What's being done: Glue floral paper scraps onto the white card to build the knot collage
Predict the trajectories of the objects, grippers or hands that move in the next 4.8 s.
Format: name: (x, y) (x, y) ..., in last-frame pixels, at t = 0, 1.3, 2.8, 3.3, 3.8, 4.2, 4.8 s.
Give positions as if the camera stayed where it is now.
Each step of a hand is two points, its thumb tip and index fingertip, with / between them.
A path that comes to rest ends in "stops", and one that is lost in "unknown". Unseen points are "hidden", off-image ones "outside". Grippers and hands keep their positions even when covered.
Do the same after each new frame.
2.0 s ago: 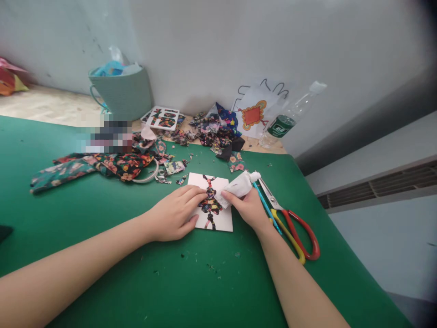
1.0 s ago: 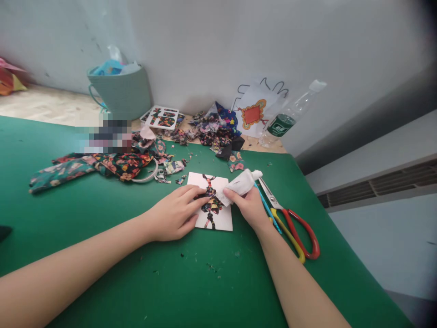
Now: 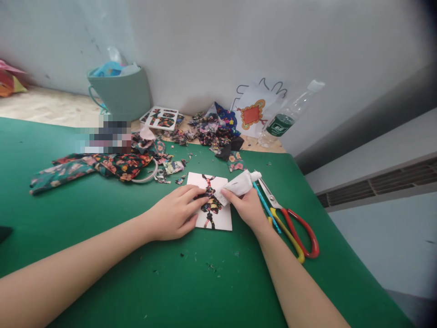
left hand: (197, 215)/(212, 201) (197, 216)/(209, 195) (198, 227)/(208, 202) stops

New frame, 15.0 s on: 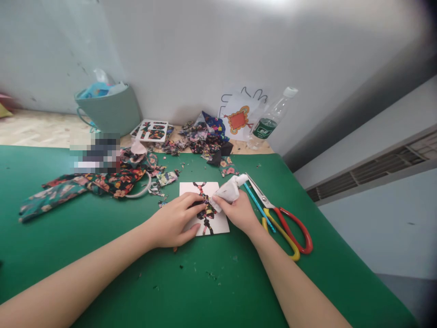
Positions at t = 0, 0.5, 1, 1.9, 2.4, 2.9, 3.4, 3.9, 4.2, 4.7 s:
right hand: (215, 197)/(218, 200) (215, 196)/(218, 198) (215, 196)/(217, 198) (215, 195)/(218, 198) (217, 194)/(221, 189) (215, 196)/(216, 194) (216, 195)/(217, 194) (214, 197)/(216, 196) stops

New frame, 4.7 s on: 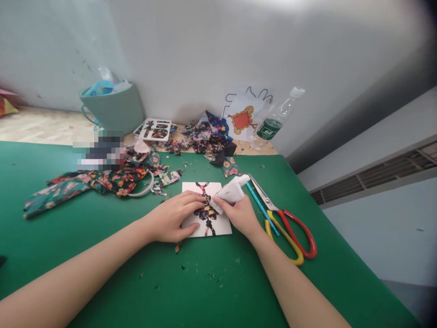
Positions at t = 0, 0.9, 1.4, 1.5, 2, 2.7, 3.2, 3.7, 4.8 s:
left hand: (198, 225)/(210, 209) (196, 224)/(210, 197) (195, 225)/(207, 199) (195, 225)/(207, 199) (195, 225)/(206, 199) stops
right hand: (216, 198)/(218, 199) (222, 191)/(223, 190) (220, 195)/(222, 190) (219, 196)/(222, 190) (218, 198)/(219, 194) (218, 197)/(218, 196) (219, 196)/(222, 198) (219, 197)/(221, 199) (219, 194)/(220, 183)

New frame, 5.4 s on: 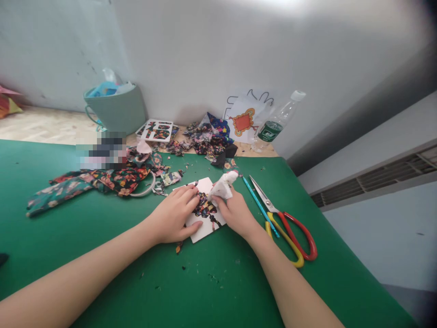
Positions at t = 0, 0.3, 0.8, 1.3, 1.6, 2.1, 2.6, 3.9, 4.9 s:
white glue tube: (223, 187) (228, 186) (225, 187) (236, 192) stops
right hand: (216, 195)/(211, 187) (217, 193)/(213, 189) (216, 195)/(212, 190) (221, 195)/(223, 196) stops

